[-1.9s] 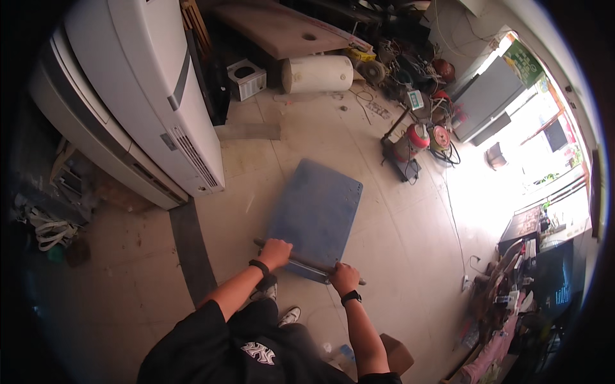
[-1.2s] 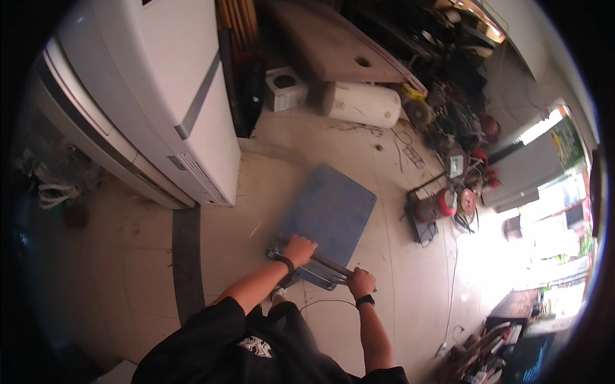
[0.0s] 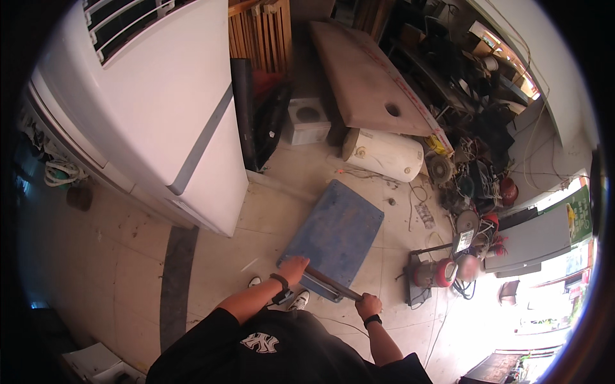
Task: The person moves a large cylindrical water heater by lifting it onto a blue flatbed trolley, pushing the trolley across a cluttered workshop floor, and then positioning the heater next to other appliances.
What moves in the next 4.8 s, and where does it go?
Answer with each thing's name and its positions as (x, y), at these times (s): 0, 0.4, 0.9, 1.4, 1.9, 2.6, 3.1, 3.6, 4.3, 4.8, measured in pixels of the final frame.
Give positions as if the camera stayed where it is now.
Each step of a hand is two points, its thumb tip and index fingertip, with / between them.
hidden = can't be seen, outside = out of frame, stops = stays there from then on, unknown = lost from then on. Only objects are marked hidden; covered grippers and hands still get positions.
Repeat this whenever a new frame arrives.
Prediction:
blue flatbed trolley: (334, 236) (338, 236) (338, 231) (340, 232) (337, 234) (331, 232) (341, 225) stops
left hand: (302, 269)/(305, 263) (306, 269)/(309, 260) (299, 253)/(300, 248) (302, 261)/(308, 257) (345, 299)/(350, 297) (341, 310)/(336, 311) (392, 274)/(387, 273) (435, 215)/(433, 217) (435, 231)/(434, 232) (421, 218)/(421, 220)
right hand: (360, 300)/(362, 301) (364, 295)/(366, 295) (353, 286)/(356, 286) (349, 289)/(349, 286) (419, 275)/(413, 274) (424, 215)/(420, 217) (415, 173)/(414, 173) (397, 149)/(398, 146) (394, 143)/(394, 139) (395, 140)/(394, 135)

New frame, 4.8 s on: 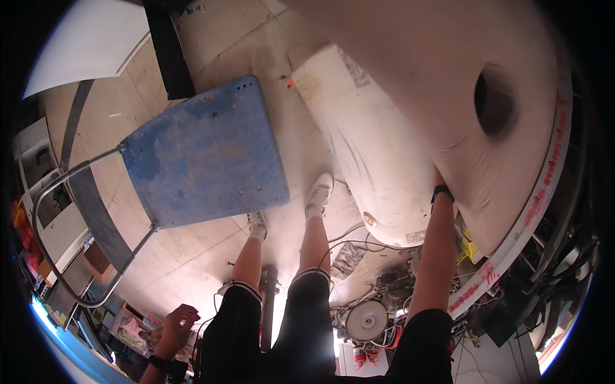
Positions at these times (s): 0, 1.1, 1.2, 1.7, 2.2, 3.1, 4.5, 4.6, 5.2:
white cylindrical water heater: (373, 149) (341, 145) (341, 144) (352, 158) (342, 167) (335, 152) (308, 169) (309, 169) (316, 168)
left hand: (193, 317)/(196, 318) (221, 294)/(220, 293) (223, 292)/(223, 290) (256, 226)/(255, 227) (267, 41)/(258, 29) (280, 49)/(278, 43) (284, 268)/(284, 263) (294, 272)/(293, 267) (283, 166)/(290, 169)
right hand: (443, 153)/(454, 146) (410, 170)/(417, 172) (400, 176)/(407, 176) (339, 203)/(350, 200) (404, 254)/(402, 255) (409, 214)/(422, 212) (306, 261)/(326, 247) (321, 254)/(323, 249) (389, 215)/(391, 211)

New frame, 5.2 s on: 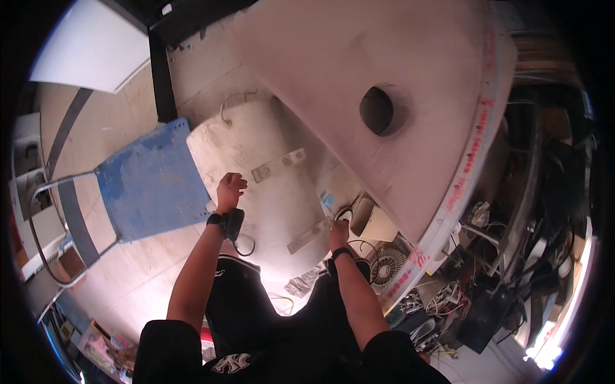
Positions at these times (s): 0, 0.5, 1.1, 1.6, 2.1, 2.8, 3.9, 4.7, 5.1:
white cylindrical water heater: (263, 180) (258, 188) (258, 190) (254, 189) (243, 176) (230, 157) (234, 183) (213, 201) (213, 201)
left hand: (236, 174)/(242, 177) (281, 247)/(278, 251) (285, 246)/(284, 249) (272, 251)/(274, 254) (257, 235)/(262, 242) (235, 218)/(240, 225) (239, 252)/(240, 252) (134, 265)/(131, 261) (153, 308)/(146, 295)
right hand: (329, 224)/(331, 221) (319, 226)/(320, 225) (314, 233)/(316, 229) (307, 230)/(309, 229) (300, 209)/(302, 207) (273, 201)/(276, 199) (262, 249)/(266, 247) (238, 275)/(238, 271) (265, 280)/(266, 276)

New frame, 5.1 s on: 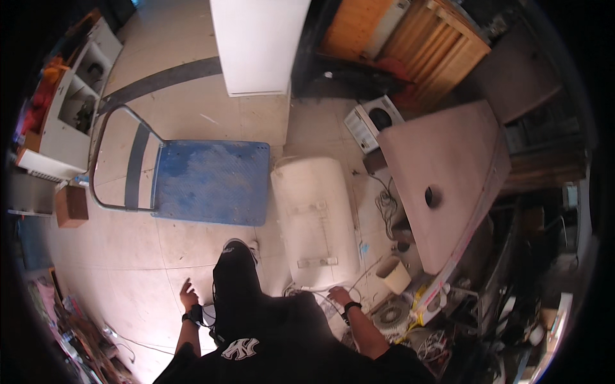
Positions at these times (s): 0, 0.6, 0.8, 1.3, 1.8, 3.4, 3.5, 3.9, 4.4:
blue flatbed trolley: (212, 180) (218, 186) (207, 181) (205, 175) (195, 159) (213, 156) (208, 156) (205, 155) (184, 145)
left hand: (192, 295)/(189, 280) (110, 177)/(110, 182) (103, 175)/(100, 182) (102, 184)/(100, 192) (102, 172)/(101, 178) (120, 104)/(117, 96) (119, 105)/(116, 97) (106, 110)/(109, 100) (124, 89)/(129, 79)
right hand: (327, 291)/(326, 290) (284, 321)/(285, 315) (273, 295)/(272, 294) (266, 304)/(267, 303) (276, 262)/(275, 265) (273, 289)/(270, 291) (272, 286)/(269, 288) (260, 210)/(258, 210) (172, 203)/(175, 202)

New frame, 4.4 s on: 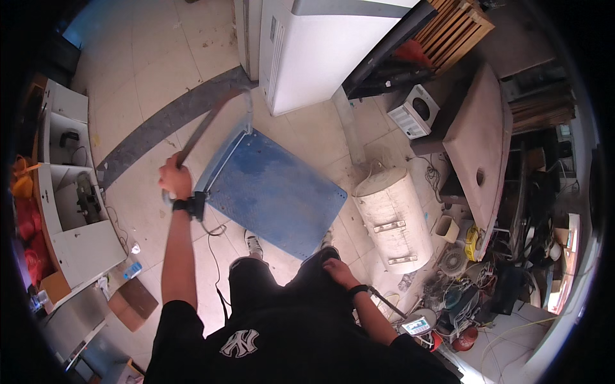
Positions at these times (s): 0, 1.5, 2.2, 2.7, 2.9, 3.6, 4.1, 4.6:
blue flatbed trolley: (274, 193) (309, 166) (335, 157) (338, 158) (332, 165) stops
white cylindrical water heater: (392, 220) (392, 220) (392, 220) (392, 220) (392, 220) (392, 220) (398, 209) (395, 209)
left hand: (179, 167)/(178, 151) (286, 78)/(304, 63) (322, 65)/(341, 49) (320, 62)/(339, 48) (287, 127)/(301, 113) (394, 240)/(394, 240) (392, 249)/(388, 244) (379, 254)/(379, 252)
right hand: (328, 267)/(326, 264) (344, 294)/(338, 295) (326, 323)/(323, 321) (316, 337)/(313, 334) (338, 322)/(336, 320) (431, 248)/(432, 246) (409, 243)/(408, 244) (407, 245)/(405, 247)

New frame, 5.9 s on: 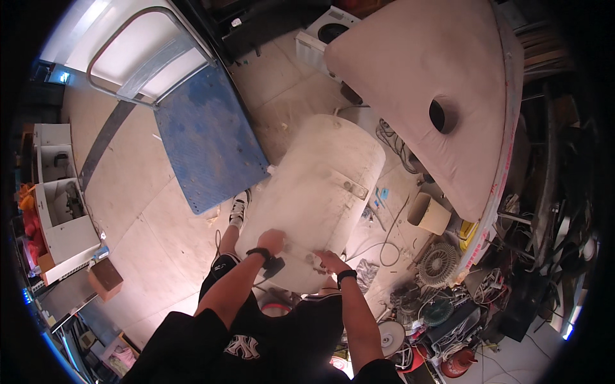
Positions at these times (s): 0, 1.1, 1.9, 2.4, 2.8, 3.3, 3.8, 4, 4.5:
white cylindrical water heater: (310, 201) (294, 162) (295, 166) (298, 171) (294, 167) (295, 166) (300, 179) stops
left hand: (278, 243)/(283, 238) (264, 158)/(264, 159) (272, 181)/(271, 184) (258, 184)/(258, 183) (252, 171)/(260, 170) (261, 176)/(266, 173) (261, 236)/(269, 237) (287, 247)/(297, 246) (280, 222)/(298, 221)
right hand: (314, 257)/(313, 256) (287, 186)/(275, 207) (297, 214)/(288, 222) (290, 217)/(283, 225) (293, 218)/(287, 226) (313, 214)/(312, 220) (353, 159)/(357, 176) (349, 154)/(345, 176) (352, 155)/(347, 173)

